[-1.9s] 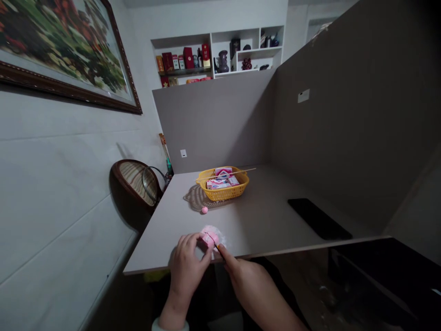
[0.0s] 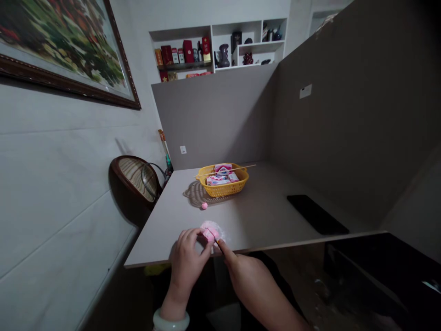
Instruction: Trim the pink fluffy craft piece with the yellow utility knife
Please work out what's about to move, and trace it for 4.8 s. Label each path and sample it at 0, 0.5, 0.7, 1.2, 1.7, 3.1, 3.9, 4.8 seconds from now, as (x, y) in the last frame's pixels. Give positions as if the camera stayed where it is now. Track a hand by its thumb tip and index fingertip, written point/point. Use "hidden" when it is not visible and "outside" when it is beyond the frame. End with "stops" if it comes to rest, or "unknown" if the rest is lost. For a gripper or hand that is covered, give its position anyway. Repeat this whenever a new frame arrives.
yellow utility knife: (217, 241) (217, 242) (227, 254) (217, 242) (216, 241) (226, 254) (222, 248) (224, 249)

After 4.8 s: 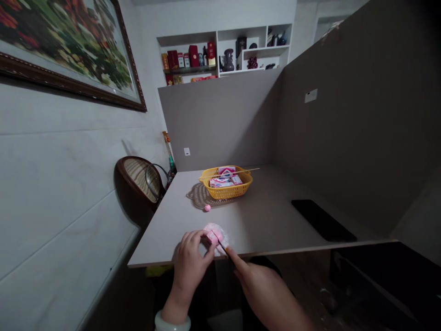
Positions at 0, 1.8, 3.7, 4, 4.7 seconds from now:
yellow utility knife: (226, 250) hidden hidden hidden (234, 263)
right hand: (247, 273)/(226, 246) (310, 219)/(326, 201) unknown

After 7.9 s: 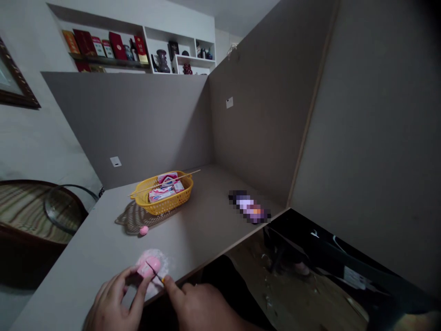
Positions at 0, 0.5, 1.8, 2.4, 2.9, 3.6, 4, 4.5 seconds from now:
yellow utility knife: (163, 280) (160, 272) (166, 277) (174, 282) (179, 283) (180, 279) (178, 283) (168, 277)
right hand: (175, 320)/(165, 279) (188, 294)/(163, 273) (189, 297)/(170, 276) (200, 304)/(176, 281) (203, 306)/(178, 285) (203, 301)/(181, 281) (201, 307)/(178, 282) (192, 298)/(169, 276)

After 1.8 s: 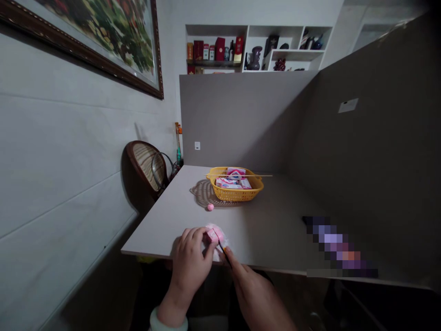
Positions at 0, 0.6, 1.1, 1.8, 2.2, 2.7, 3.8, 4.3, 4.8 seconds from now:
yellow utility knife: (226, 252) (232, 260) (236, 264) (237, 262) (233, 263) (227, 252) (228, 255) (223, 244) (223, 248)
right hand: (245, 282)/(228, 253) (255, 296)/(233, 261) (256, 300)/(235, 265) (256, 297)/(236, 264) (252, 300)/(233, 263) (246, 285)/(227, 252) (247, 290)/(227, 254) (246, 281)/(227, 248) (244, 283)/(225, 248)

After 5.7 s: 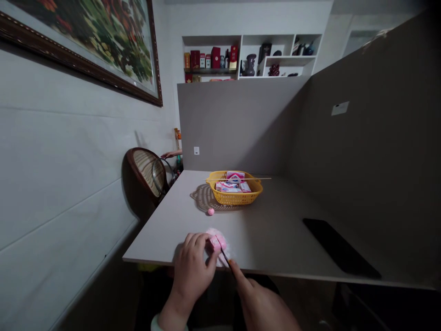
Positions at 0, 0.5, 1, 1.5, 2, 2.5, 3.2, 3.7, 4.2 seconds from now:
yellow utility knife: (229, 262) (231, 267) (230, 263) (228, 258) (225, 252) (226, 254) (227, 253) (228, 259) (224, 254)

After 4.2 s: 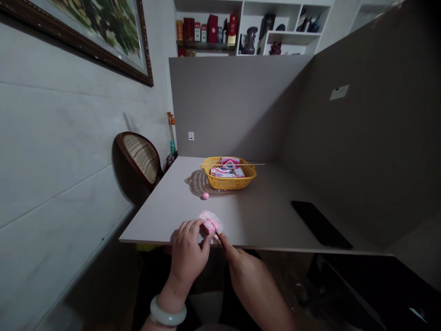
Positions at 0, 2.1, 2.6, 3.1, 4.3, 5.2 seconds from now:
yellow utility knife: (218, 234) (224, 244) (221, 238) (218, 234) (219, 238) (216, 235)

